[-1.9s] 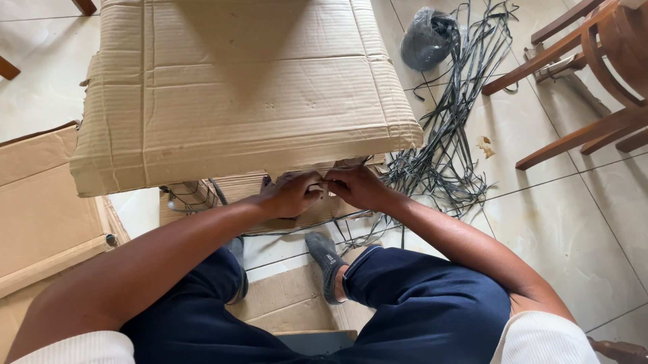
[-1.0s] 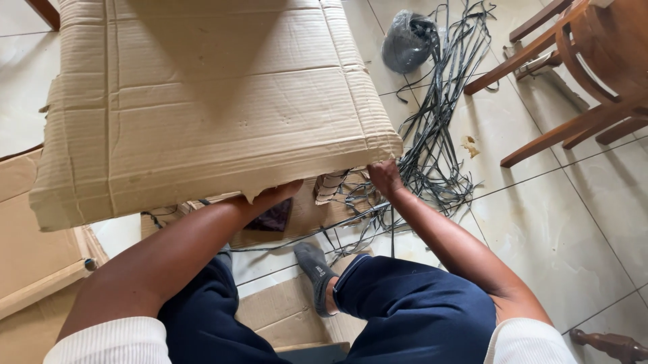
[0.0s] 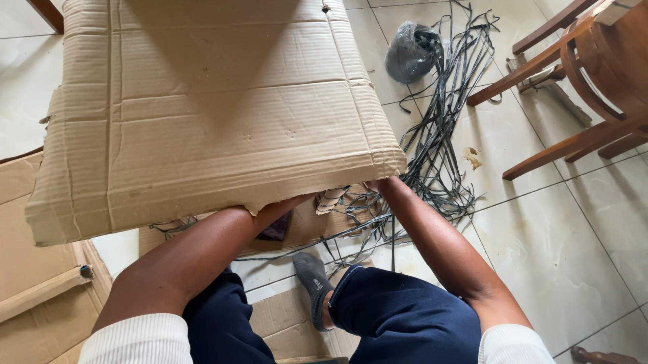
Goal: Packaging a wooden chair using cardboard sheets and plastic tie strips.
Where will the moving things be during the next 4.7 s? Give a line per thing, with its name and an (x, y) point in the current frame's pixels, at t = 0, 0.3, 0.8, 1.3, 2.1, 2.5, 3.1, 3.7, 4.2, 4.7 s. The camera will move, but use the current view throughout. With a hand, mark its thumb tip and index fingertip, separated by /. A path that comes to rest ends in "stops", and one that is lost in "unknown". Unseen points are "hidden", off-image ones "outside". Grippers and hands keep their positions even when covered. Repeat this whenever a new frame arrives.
black plastic tie strip: hidden hidden (411, 114) (74, 258) (200, 144) (220, 141) (223, 138) (211, 130) (207, 134) (206, 138)
left hand: (293, 195)/(289, 192) (289, 202)/(285, 200) (229, 231)/(227, 234) (6, 203)/(7, 217) (336, 91)/(332, 93) (385, 93)/(384, 95) (383, 95)/(382, 91) (371, 110)/(369, 110) (372, 116)/(372, 115) (375, 117)/(374, 114)
right hand: (363, 145)/(353, 143) (361, 147)/(354, 141) (412, 110)/(424, 94) (374, 109)/(377, 106) (366, 110)/(369, 106) (384, 104)/(381, 105) (402, 91)/(399, 104) (429, 94)/(415, 97) (396, 116)/(388, 123) (389, 122)/(376, 111)

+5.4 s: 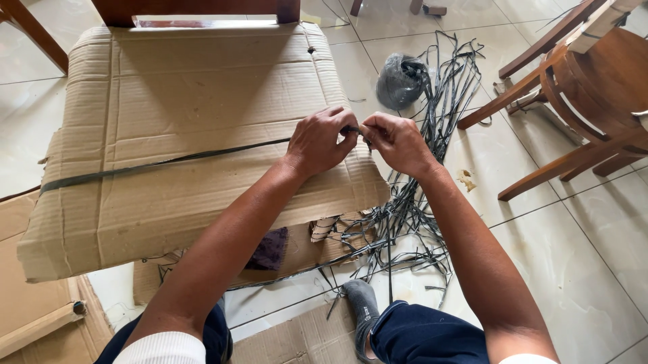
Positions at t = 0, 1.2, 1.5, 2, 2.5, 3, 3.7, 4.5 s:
left hand: (355, 134)/(351, 130) (363, 132)/(357, 128) (359, 126)/(351, 122) (355, 123)/(350, 121) (363, 131)/(361, 118) (358, 137)/(355, 134) (357, 136)/(353, 135) (356, 125)/(357, 119)
right hand: (364, 130)/(364, 131) (363, 116)/(361, 129) (361, 113)/(364, 123) (365, 131)/(368, 128) (345, 142)/(347, 134) (350, 136)/(353, 134) (359, 135)/(359, 138) (361, 135)/(356, 133)

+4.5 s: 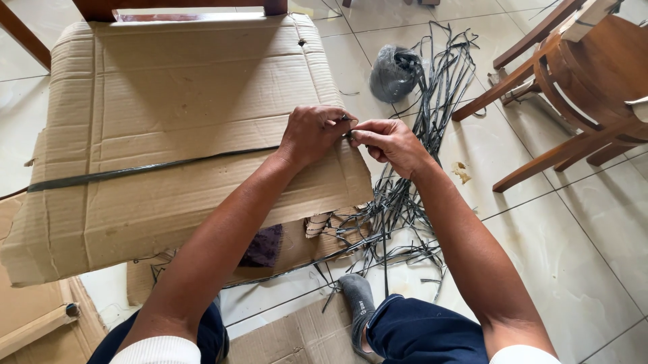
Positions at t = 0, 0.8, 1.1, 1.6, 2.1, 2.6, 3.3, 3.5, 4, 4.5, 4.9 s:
black plastic tie strip: (189, 161) (193, 162) (194, 162) (195, 160) (193, 160) (193, 159) (197, 161) (198, 160) (199, 159) (193, 161) (195, 174)
left hand: (352, 123)/(354, 117) (347, 134)/(348, 127) (347, 130)/(345, 127) (346, 131)/(345, 125) (348, 128)/(346, 125) (348, 127)/(350, 125) (349, 133)/(347, 131) (348, 135)/(346, 131) (347, 135)/(344, 130) (354, 141)/(354, 138) (352, 141)/(362, 130)
right hand: (358, 133)/(352, 131) (356, 129)/(353, 132) (356, 126)/(356, 129) (355, 126)/(357, 122) (351, 133)/(359, 131) (359, 131)/(353, 134) (362, 140)/(361, 144) (364, 150)/(365, 151) (365, 164)/(365, 160) (361, 169)/(361, 164) (346, 227)/(350, 227)

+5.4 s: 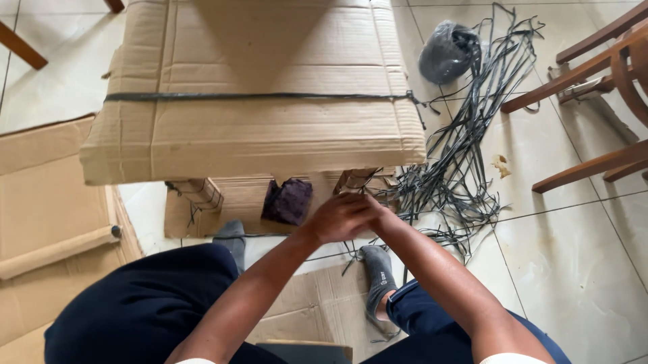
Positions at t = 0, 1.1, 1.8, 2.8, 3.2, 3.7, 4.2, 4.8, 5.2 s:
black plastic tie strip: (339, 231) (293, 242) (273, 196) (256, 178) (325, 209) (314, 210) (307, 218) (328, 209) (320, 218)
left hand: (369, 225)/(377, 210) (273, 233)/(276, 233) (269, 199)/(270, 200) (189, 197)/(182, 197) (171, 150)/(175, 151) (166, 139)/(172, 130) (154, 142)/(160, 132) (178, 222)/(174, 219) (251, 246)/(246, 243)
right hand: (337, 206)/(337, 201) (311, 238)/(312, 228) (277, 202)/(277, 192) (272, 177)/(276, 184) (257, 163)/(259, 168) (241, 154)/(243, 148) (234, 188)/(238, 193) (373, 235)/(381, 233) (365, 248)/(374, 247)

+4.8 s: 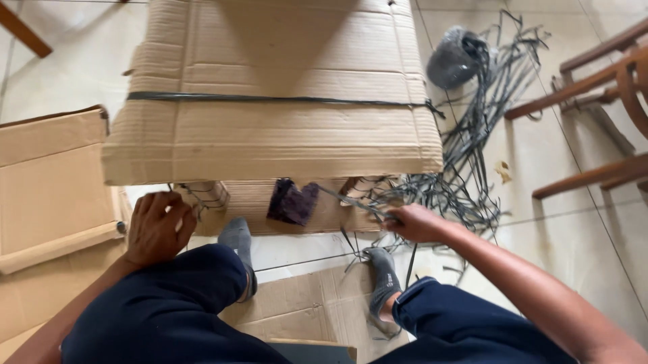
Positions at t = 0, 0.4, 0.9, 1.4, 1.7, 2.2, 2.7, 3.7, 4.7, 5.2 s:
black plastic tie strip: (344, 199) (332, 208) (329, 205) (322, 187) (332, 185) (323, 177) (344, 181) (370, 191) (234, 230) (440, 106)
left hand: (190, 211)/(186, 208) (266, 235)/(260, 232) (332, 213)/(326, 189) (323, 199)/(317, 191) (320, 200)/(322, 177) (296, 181)/(295, 174) (341, 183)/(337, 176) (306, 158)/(330, 169) (263, 201)/(264, 211) (119, 202)/(122, 191)
right hand: (383, 227)/(390, 226) (375, 240)/(383, 239) (355, 207)/(355, 205) (380, 181)/(381, 183) (375, 191)/(379, 194) (372, 179)/(370, 178) (354, 178)/(351, 174) (374, 168)/(372, 155) (434, 142)/(435, 134) (458, 72)/(477, 57)

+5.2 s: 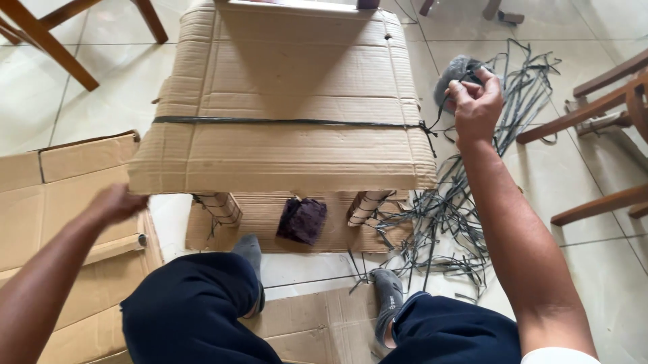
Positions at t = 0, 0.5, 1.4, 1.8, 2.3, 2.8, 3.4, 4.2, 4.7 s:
black plastic tie strip: (439, 113) (390, 89) (269, 81) (269, 88) (270, 87) (258, 89) (269, 80) (289, 79) (270, 80)
left hand: (149, 201)/(152, 192) (134, 52)/(134, 50) (396, 83)/(391, 82) (386, 75)/(384, 77) (385, 74)/(383, 76) (330, 91)/(329, 87) (147, 78)/(142, 84) (181, 88)/(169, 98) (366, 79)/(367, 78)
right hand: (454, 82)/(471, 69) (393, 90)/(393, 88) (401, 85)/(404, 88) (433, 76)/(430, 78) (394, 64)/(393, 69) (399, 67)/(399, 76) (394, 69)/(397, 78) (431, 70)/(427, 78) (432, 69)/(426, 76)

